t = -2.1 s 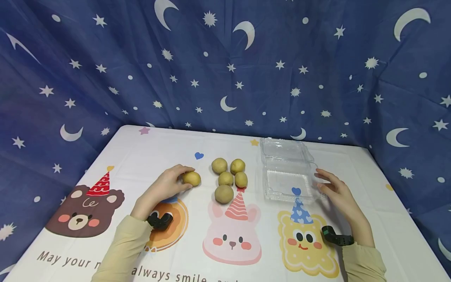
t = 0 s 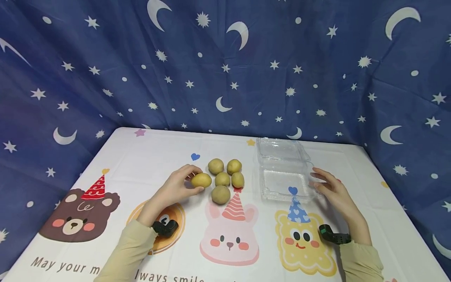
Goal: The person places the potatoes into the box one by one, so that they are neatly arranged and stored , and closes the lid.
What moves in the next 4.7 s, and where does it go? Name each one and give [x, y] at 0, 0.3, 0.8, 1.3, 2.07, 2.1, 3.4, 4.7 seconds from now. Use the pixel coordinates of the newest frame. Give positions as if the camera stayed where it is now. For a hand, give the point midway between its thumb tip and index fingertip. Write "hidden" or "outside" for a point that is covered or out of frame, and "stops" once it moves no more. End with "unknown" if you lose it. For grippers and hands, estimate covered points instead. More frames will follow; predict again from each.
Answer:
oval yellow potato: [202, 180] [206, 180] [215, 174] [230, 171] [251, 166] [252, 166] [294, 163] [304, 176]
left hand: [203, 181] [207, 181] [216, 174] [231, 172] [251, 168] [252, 168] [292, 164] [301, 177]

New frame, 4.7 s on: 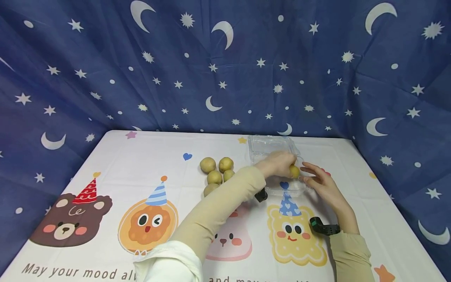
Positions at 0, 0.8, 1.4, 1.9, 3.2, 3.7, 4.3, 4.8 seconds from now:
left hand: [291, 172] [290, 170] [285, 171] [284, 168] [251, 157] [219, 148] [206, 154] [206, 159]

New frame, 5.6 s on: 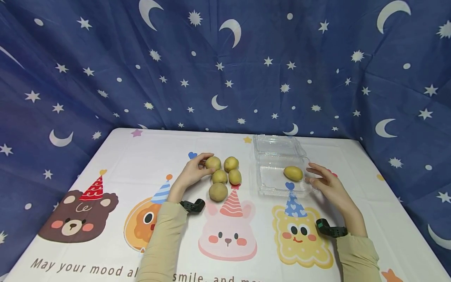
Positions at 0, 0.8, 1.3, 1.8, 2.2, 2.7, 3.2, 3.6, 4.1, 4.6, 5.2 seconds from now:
round pale potato: [213, 164] [213, 164] [211, 162] [210, 160] [210, 158] [214, 156] [221, 157] [225, 157] [235, 160] [245, 162] [270, 165]
left hand: [214, 162] [214, 161] [212, 161] [210, 158] [210, 156] [215, 155] [222, 155] [227, 155] [237, 158] [247, 160] [272, 164]

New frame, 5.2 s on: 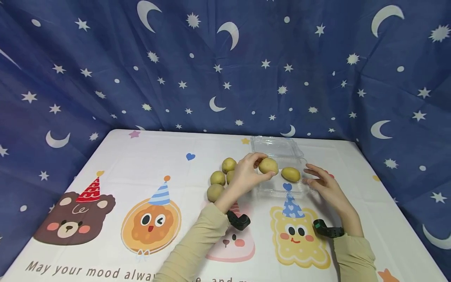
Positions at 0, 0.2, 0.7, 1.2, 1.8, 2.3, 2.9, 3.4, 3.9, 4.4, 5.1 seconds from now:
round pale potato: [268, 166] [274, 168] [287, 174] [292, 179] [294, 185] stops
left hand: [270, 165] [276, 167] [289, 173] [294, 177] [295, 183] [294, 183] [294, 177] [293, 172] [291, 167] [282, 166] [258, 158]

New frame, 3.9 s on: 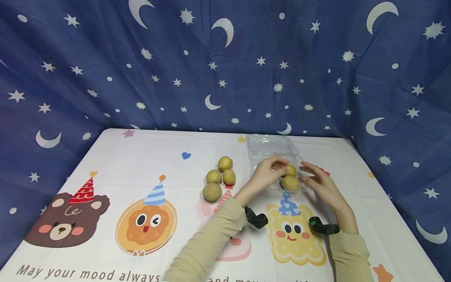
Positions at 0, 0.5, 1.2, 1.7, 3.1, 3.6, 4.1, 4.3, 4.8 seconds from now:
left hand: [287, 166] [278, 164] [254, 156] [239, 154] [226, 160] stops

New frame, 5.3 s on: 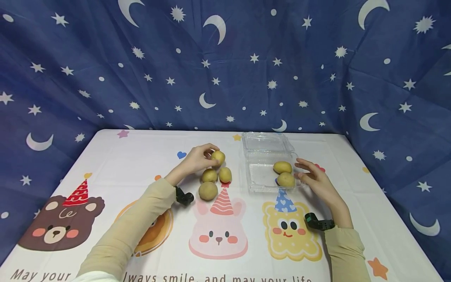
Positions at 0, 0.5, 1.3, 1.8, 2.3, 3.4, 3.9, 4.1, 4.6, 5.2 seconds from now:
small yellow potato: [218, 157] [222, 154] [241, 152] [255, 154] [267, 158] [269, 166] stops
left hand: [219, 156] [222, 153] [242, 151] [256, 153] [268, 158] [271, 165] stops

